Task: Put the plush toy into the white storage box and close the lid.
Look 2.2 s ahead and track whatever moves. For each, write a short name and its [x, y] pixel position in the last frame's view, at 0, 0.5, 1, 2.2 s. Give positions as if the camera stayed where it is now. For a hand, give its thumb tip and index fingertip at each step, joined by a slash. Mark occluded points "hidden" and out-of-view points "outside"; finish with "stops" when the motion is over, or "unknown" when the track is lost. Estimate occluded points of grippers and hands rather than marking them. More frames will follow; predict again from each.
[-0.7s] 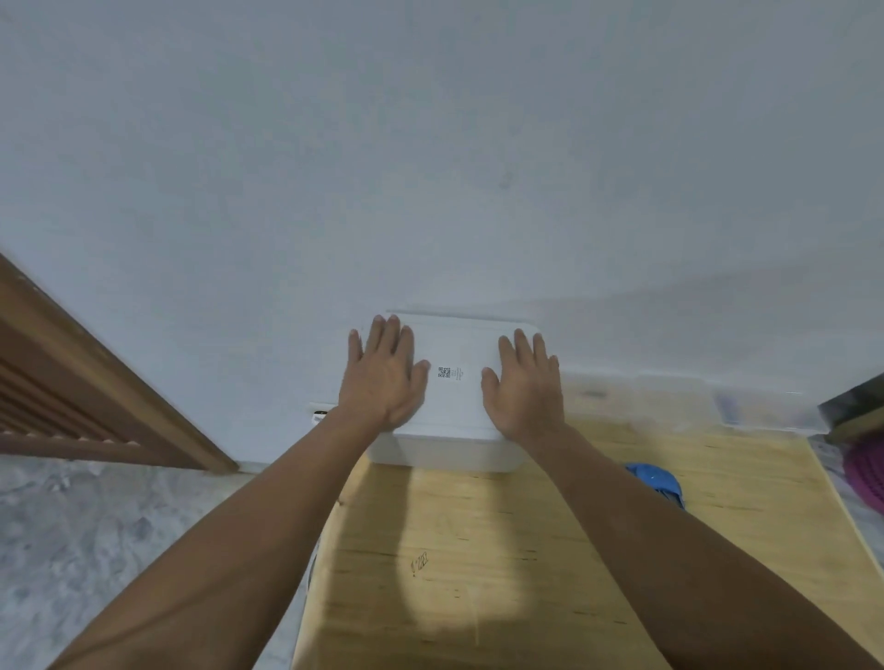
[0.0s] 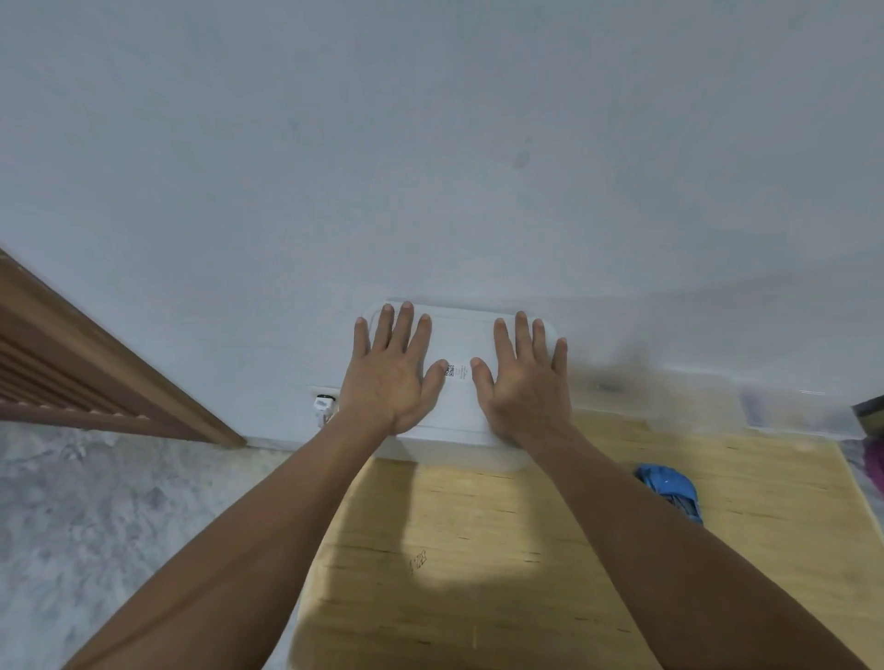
crumpled blue bag: [671, 492] [671, 492] [671, 492] [671, 541]
left hand: [441, 359]/[422, 314] [442, 360]/[421, 315] [444, 359]/[424, 311] [539, 444]/[494, 380]
right hand: [480, 363]/[504, 328] [488, 357]/[518, 318] [503, 354]/[523, 326] [646, 505]/[654, 480]

